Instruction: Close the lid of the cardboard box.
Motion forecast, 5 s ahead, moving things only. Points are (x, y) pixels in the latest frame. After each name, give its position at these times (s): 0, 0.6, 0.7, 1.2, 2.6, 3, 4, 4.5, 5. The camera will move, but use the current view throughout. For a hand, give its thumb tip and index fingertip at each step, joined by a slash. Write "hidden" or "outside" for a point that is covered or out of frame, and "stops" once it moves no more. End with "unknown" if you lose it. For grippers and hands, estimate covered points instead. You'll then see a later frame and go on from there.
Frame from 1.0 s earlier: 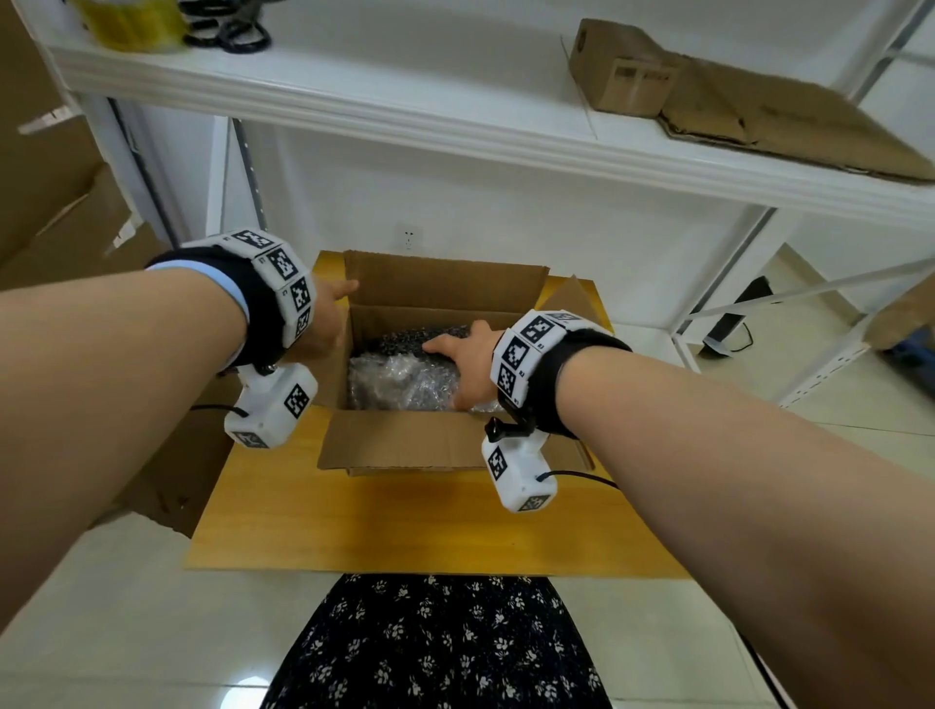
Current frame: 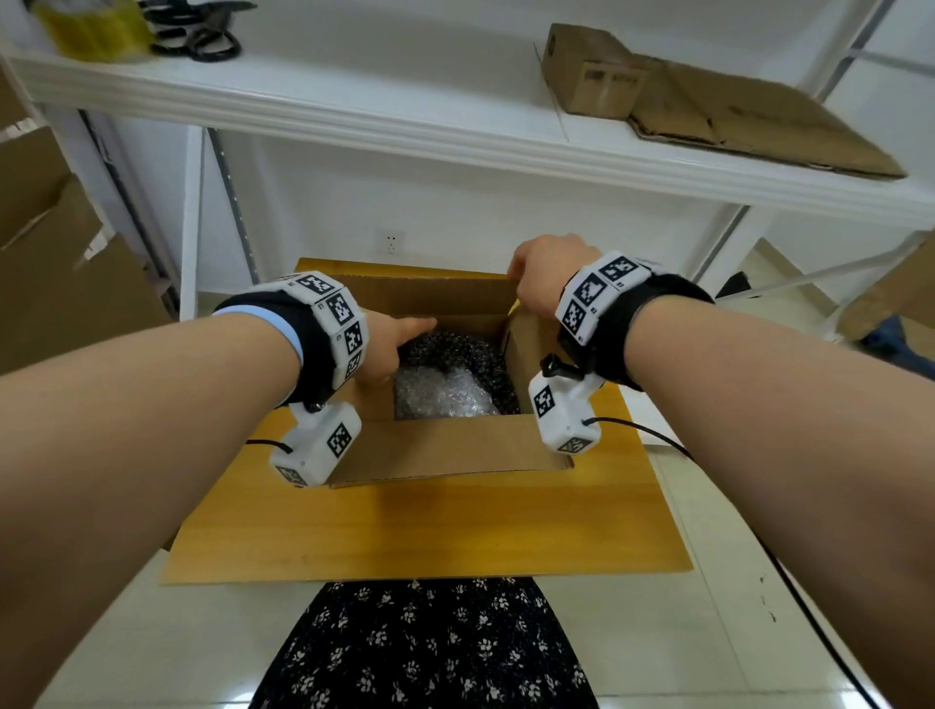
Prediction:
brown cardboard box: (443, 383) (439, 382) (437, 382) (432, 390) (427, 391) (427, 386) (439, 390) (418, 347) (404, 312)
left hand: (378, 362)/(439, 316) (387, 366)/(431, 259) (386, 365)/(428, 258) (393, 375)/(407, 323) (389, 397)/(402, 307) (399, 372)/(420, 268) (430, 428)/(410, 350) (407, 371)/(396, 309) (401, 332)/(393, 281)
right hand: (533, 284)/(518, 288) (477, 341)/(490, 261) (450, 349)/(486, 268) (433, 406)/(449, 328) (440, 375)/(449, 377) (430, 372)/(461, 351) (483, 369)/(499, 332) (443, 388)/(467, 309) (415, 321)/(456, 283)

